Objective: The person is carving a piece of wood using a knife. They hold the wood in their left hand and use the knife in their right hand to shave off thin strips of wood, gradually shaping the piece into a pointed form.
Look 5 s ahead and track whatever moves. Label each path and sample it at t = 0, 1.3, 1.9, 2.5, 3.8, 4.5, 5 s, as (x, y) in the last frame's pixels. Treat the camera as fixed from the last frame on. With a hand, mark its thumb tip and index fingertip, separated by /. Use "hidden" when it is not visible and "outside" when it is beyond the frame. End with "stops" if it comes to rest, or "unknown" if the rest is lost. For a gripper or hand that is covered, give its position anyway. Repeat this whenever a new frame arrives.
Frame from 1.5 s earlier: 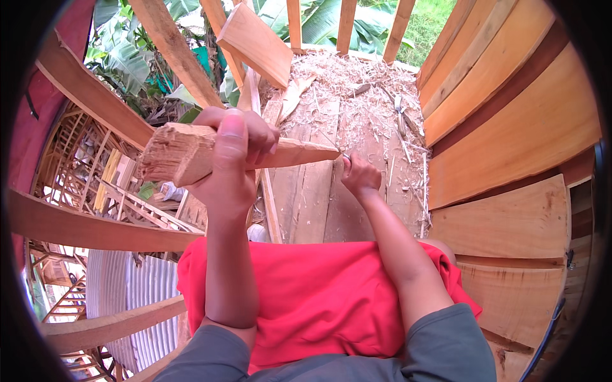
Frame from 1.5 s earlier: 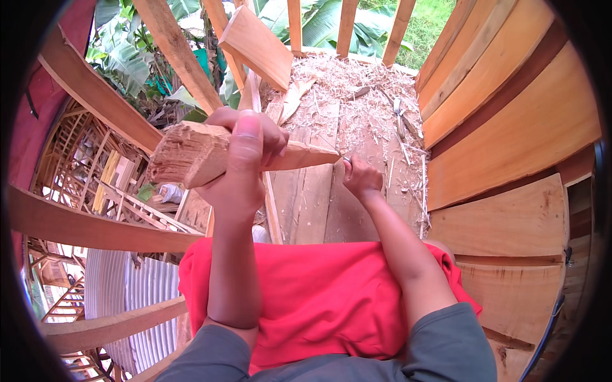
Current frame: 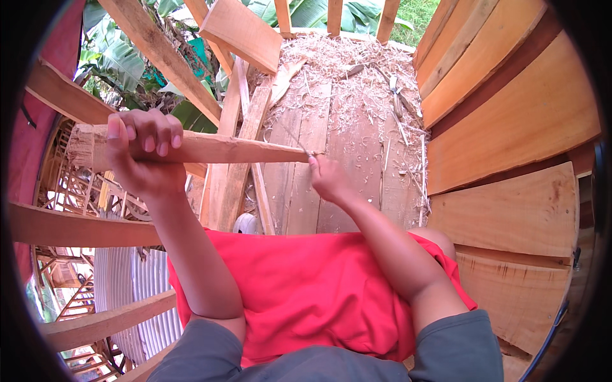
tapered piece of wood: (206, 148) (198, 150) (196, 152) (200, 160) hidden (207, 164) (206, 168)
carving knife: (299, 145) (329, 151) (311, 147) (310, 151) (313, 158) (313, 157) (306, 155)
left hand: (107, 126)/(129, 139) (116, 128)/(140, 143) (112, 132)/(140, 142) (111, 160)/(142, 161) unknown
right hand: (312, 162)/(315, 169) (341, 158)/(348, 163) (325, 156)/(327, 174) (322, 156)/(326, 178) (322, 169)/(322, 180) (324, 169)/(329, 183) (319, 167)/(325, 182)

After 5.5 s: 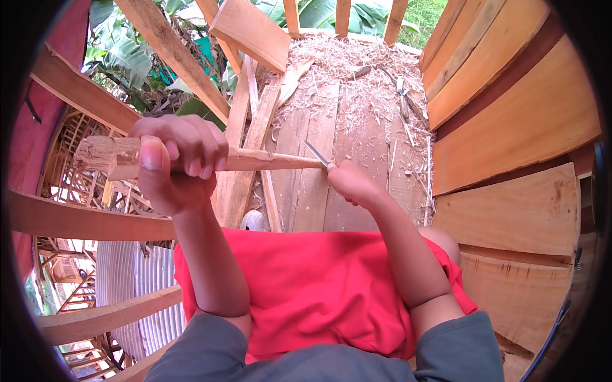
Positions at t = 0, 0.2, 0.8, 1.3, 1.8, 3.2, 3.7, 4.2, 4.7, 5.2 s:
tapered piece of wood: (231, 159) (232, 162) (237, 152) (199, 144) (171, 152) (167, 154) (171, 152) stops
carving knife: (320, 158) (311, 157) (352, 110) (367, 191) (333, 195) (361, 190) (376, 176) (399, 141) (404, 138) (395, 200)
left hand: (138, 153)/(169, 154) (138, 145)/(169, 148) (191, 183)/(225, 157) (112, 212)/(167, 142) (96, 203)/(153, 148) (95, 192)/(149, 145) stops
right hand: (333, 172)/(337, 186) (329, 171)/(330, 185) (362, 130)/(362, 141) (385, 191)/(381, 180) (351, 185)/(351, 179) (379, 183)/(373, 176) (393, 168)/(389, 159) (413, 156)/(411, 148) (421, 147)/(418, 139) (417, 190)/(411, 185)

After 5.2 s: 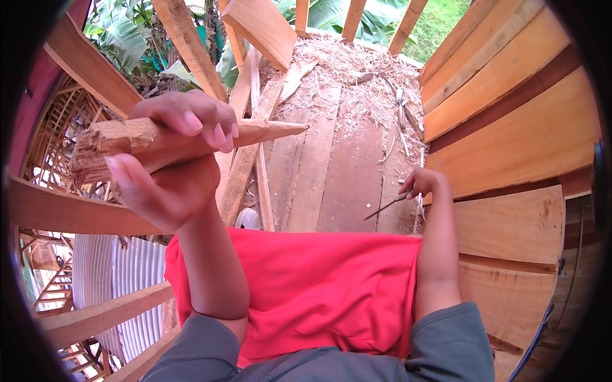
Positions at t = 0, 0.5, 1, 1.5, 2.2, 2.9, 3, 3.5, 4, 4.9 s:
tapered piece of wood: (205, 139) (202, 141) (222, 139) (231, 138) (232, 138) (220, 135) (206, 135) (154, 140) (122, 151) (206, 144)
carving knife: (388, 205) (382, 188) (379, 145) (377, 134) (402, 131) (335, 144) (360, 124) (359, 110) (350, 108) (349, 126)
left hand: (98, 181)/(184, 128) (98, 181)/(184, 128) (113, 175)/(207, 126) (125, 171)/(221, 133) (130, 169)/(227, 134) (140, 161)/(234, 124) (133, 164)/(232, 127) (85, 175)/(174, 133) (46, 200)/(111, 147) (97, 190)/(236, 127)
right hand: (411, 198)/(404, 193) (403, 181)/(399, 174) (392, 157)/(394, 151) (384, 152)/(388, 146) (402, 151)/(408, 148) (351, 153)/(351, 148) (367, 139)/(370, 139) (364, 126)/(367, 125) (353, 125)/(355, 124) (361, 143)/(359, 153)

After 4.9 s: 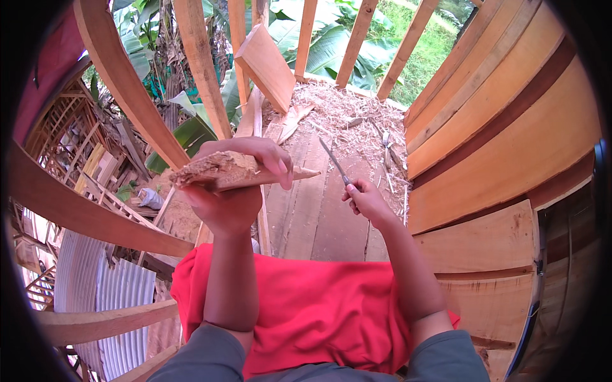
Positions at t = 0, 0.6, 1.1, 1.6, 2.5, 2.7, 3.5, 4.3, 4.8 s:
tapered piece of wood: (253, 176) (276, 176) (301, 174) (294, 172) (299, 173) (293, 167) (288, 165) (299, 170) (293, 169)
carving knife: (338, 167) (291, 162) (312, 165) (309, 165) (307, 162) (313, 163) (316, 160) (320, 166) (320, 166)
left hand: (158, 198)/(269, 166) (166, 182)/(263, 175) (186, 175)/(282, 179) (181, 169)/(277, 176) (182, 195)/(283, 175) (172, 177)/(260, 160) (170, 172)/(253, 162) (175, 175)/(263, 169) (174, 175)/(269, 173)
right hand: (348, 182)/(346, 190) (308, 183)/(309, 201) (318, 184)/(316, 196) (314, 184)/(312, 196) (317, 182)/(316, 194) (320, 181)/(318, 193) (321, 178)/(319, 191) (321, 181)/(319, 190) (325, 181)/(324, 195)

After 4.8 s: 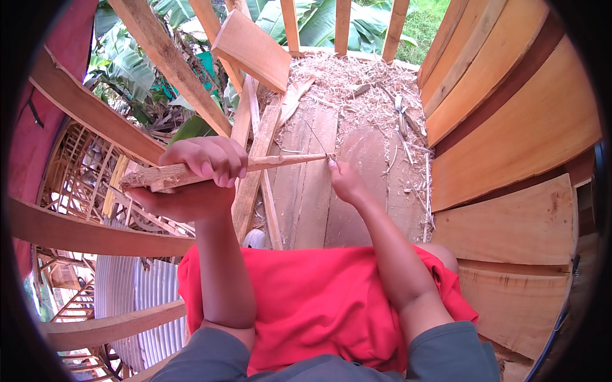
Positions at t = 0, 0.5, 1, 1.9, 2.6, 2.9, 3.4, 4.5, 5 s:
tapered piece of wood: (237, 165) (241, 166) (236, 166) (231, 171) (241, 161) (237, 165) (244, 165) (245, 158) (251, 164)
carving knife: (320, 145) (315, 142) (294, 136) (297, 145) (304, 137) (284, 136) (294, 134) stops
left hand: (121, 199)/(203, 178) (119, 196)/(200, 175) (126, 201)/(200, 167) (124, 201)/(204, 173) (127, 199)/(195, 155) (130, 208)/(196, 156) (128, 213)/(199, 162) (163, 150)/(191, 149) (185, 147)/(206, 158)
right hand: (327, 161)/(329, 176) (325, 162)/(326, 173) (317, 158)/(318, 173) (321, 163)/(323, 176) (317, 157)/(320, 174) (305, 158)/(309, 176) (310, 160)/(316, 177) (312, 156)/(316, 172) (317, 154)/(319, 172)

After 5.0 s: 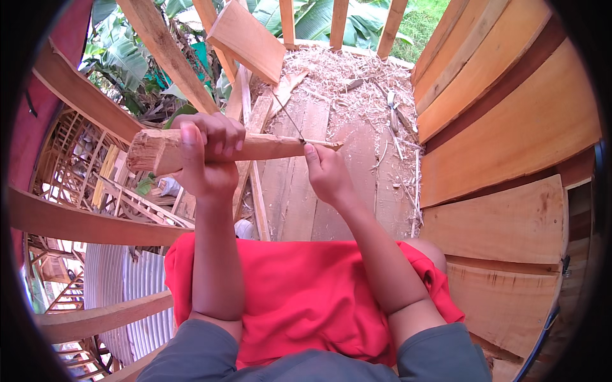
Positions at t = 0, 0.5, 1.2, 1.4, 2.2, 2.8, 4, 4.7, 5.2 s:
tapered piece of wood: (245, 147) (237, 143) (244, 146) (242, 141) (234, 144) (240, 139) (227, 145) (229, 145) (233, 142)
carving knife: (293, 124) (289, 125) (291, 127) (302, 122) (282, 127) (302, 120) (277, 133) (291, 124) (289, 123)
left hand: (179, 126)/(199, 139) (170, 120)/(186, 137) (188, 123)/(202, 142) (182, 117)/(198, 137) (175, 118)/(192, 136) (176, 111)/(194, 133) (183, 114)/(194, 124) (192, 113)/(201, 122) (183, 111)/(198, 127)

